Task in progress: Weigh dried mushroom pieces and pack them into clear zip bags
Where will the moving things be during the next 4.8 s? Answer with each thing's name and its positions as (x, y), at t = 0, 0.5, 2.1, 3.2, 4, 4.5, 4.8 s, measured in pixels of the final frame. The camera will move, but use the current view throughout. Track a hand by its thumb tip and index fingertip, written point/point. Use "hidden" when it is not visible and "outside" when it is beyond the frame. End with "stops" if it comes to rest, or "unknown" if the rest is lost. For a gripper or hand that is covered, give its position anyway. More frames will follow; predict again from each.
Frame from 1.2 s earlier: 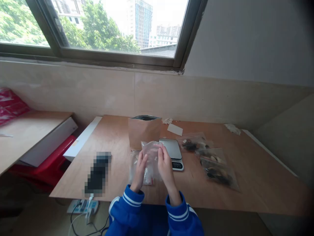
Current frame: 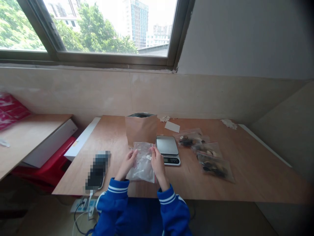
clear zip bag: (189, 138) (189, 139) (143, 155) (147, 154) (143, 153) (141, 154) (140, 153)
left hand: (139, 151)/(139, 155) (137, 159)/(133, 155) (144, 154)/(147, 150) (136, 152)/(145, 150) (137, 149)/(139, 146) (136, 150)/(140, 147) unknown
right hand: (152, 148)/(147, 150) (184, 146)/(181, 139) (148, 159)/(146, 159) (159, 146)/(159, 150) (137, 152)/(138, 149) (136, 150)/(136, 150) (138, 144)/(138, 145)

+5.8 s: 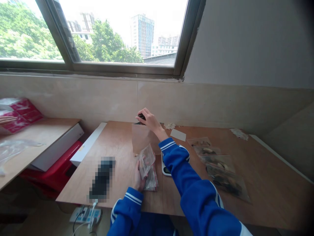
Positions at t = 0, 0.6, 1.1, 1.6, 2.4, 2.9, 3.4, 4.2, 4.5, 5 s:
dark dried mushroom pieces: (142, 117) (145, 126) (148, 125) (148, 122) hidden hidden hidden hidden hidden hidden
brown dried mushroom pieces: hidden hidden (142, 164) (142, 165) (142, 163) (144, 162) (147, 160) (149, 116) (150, 119) (150, 123)
right hand: (137, 118)/(138, 116) (143, 125)/(141, 124) (146, 121)/(145, 121) (146, 119)/(148, 123) (149, 130)/(146, 133) (141, 166)/(142, 162) (147, 165)/(146, 166) (150, 114)/(149, 114) (151, 117)/(148, 116) (150, 121)/(146, 123)

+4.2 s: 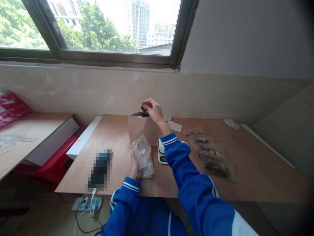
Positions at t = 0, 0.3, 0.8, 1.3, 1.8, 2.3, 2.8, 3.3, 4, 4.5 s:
clear zip bag: (141, 151) (141, 151) (141, 151) (146, 151) (154, 157) (150, 159) (145, 165) stops
clear zip bag: (218, 168) (218, 168) (218, 168) (218, 168) (218, 168) (218, 168) (216, 166) (213, 162) (145, 153) (148, 163)
brown dried mushroom pieces: (145, 107) (146, 110) (145, 114) hidden hidden hidden hidden hidden hidden hidden
left hand: (133, 151)/(139, 146) (134, 151)/(138, 146) (134, 151)/(140, 146) (137, 149)/(143, 148) (144, 150)/(144, 150) (139, 152)/(138, 152) (139, 158)/(133, 150) (152, 161)/(147, 151) (146, 155)/(149, 158) (152, 157)/(155, 160)
right hand: (145, 104)/(144, 104) (147, 108)/(144, 106) (146, 112)/(142, 114) (150, 138)/(153, 138) (160, 136)/(158, 141) (148, 157)/(153, 151) (215, 155)/(213, 151) (219, 162)/(219, 164) (150, 155)/(145, 161) (152, 159)/(151, 163)

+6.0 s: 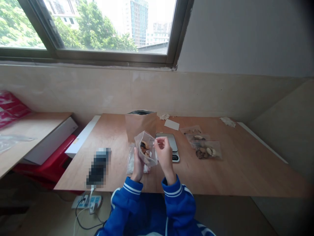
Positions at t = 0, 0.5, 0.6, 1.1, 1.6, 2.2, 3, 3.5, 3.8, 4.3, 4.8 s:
clear zip bag: (147, 149) (145, 149) (145, 147) (142, 147) (138, 148) (137, 147) (138, 148) (140, 152) stops
dark dried mushroom pieces: (144, 146) (144, 145) (144, 145) (144, 145) (138, 128) (133, 110) hidden hidden hidden hidden hidden
tan and brown dried mushroom pieces: (147, 153) hidden hidden hidden (138, 156) (137, 154) (138, 154) (140, 158) (143, 160) (143, 152) (146, 102)
left hand: (136, 147)/(148, 144) (136, 146)/(142, 142) (138, 146)/(143, 142) (137, 145)/(142, 144) (133, 147)/(137, 144) stops
right hand: (156, 140)/(157, 141) (148, 142)/(142, 141) (145, 139)/(142, 137) (139, 144)/(139, 142) unknown

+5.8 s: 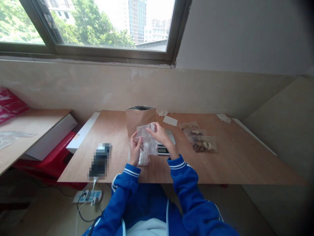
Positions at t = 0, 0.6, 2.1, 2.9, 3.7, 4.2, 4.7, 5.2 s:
clear zip bag: (148, 139) (139, 159) stops
clear zip bag: (204, 144) (207, 145) (147, 140) (147, 141) (148, 141) (144, 143) stops
pale dried mushroom pieces: hidden hidden hidden hidden (146, 139) (141, 140) (141, 135) (144, 139)
left hand: (141, 139)/(137, 132) (135, 150)/(137, 145) (150, 141)/(152, 146) (154, 144)/(154, 150) (136, 140)/(146, 139) (136, 140)/(145, 136) (136, 138)/(143, 139) (137, 137)/(143, 138)
right hand: (148, 127)/(150, 125) (187, 138)/(192, 135) (153, 145)/(153, 143) (153, 143)/(153, 147) (159, 132)/(161, 135) (145, 142)/(142, 135) (142, 140)/(140, 135) (141, 143)/(142, 135)

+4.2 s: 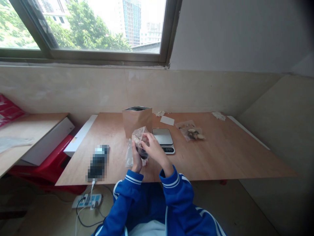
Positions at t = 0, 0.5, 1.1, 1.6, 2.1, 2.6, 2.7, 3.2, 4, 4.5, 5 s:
clear zip bag: (140, 142) (138, 141) (139, 143) (137, 145) (137, 146) (137, 145) (137, 145) (137, 139) (138, 137) (138, 138) (137, 136)
pale dried mushroom pieces: (139, 140) (138, 135) (141, 138) (149, 124) (134, 108) hidden hidden hidden hidden hidden hidden
left hand: (134, 140)/(142, 136) (133, 138)/(140, 138) (134, 137)/(141, 137) (131, 138)/(136, 137) (130, 142)/(137, 140) (130, 140)/(138, 138) (130, 140)/(137, 137) (130, 137)/(136, 134) (135, 139)/(138, 135) (141, 145)/(142, 140) (141, 144)/(141, 139)
right hand: (142, 141)/(139, 135) (139, 139)/(137, 134) (138, 142)/(139, 135) (144, 123)/(144, 120) (131, 109)/(130, 106) (140, 105)/(139, 106) (141, 106)/(138, 106) (134, 142)/(131, 142) (137, 137)/(137, 138) (139, 144)/(139, 145) (136, 141)/(138, 141)

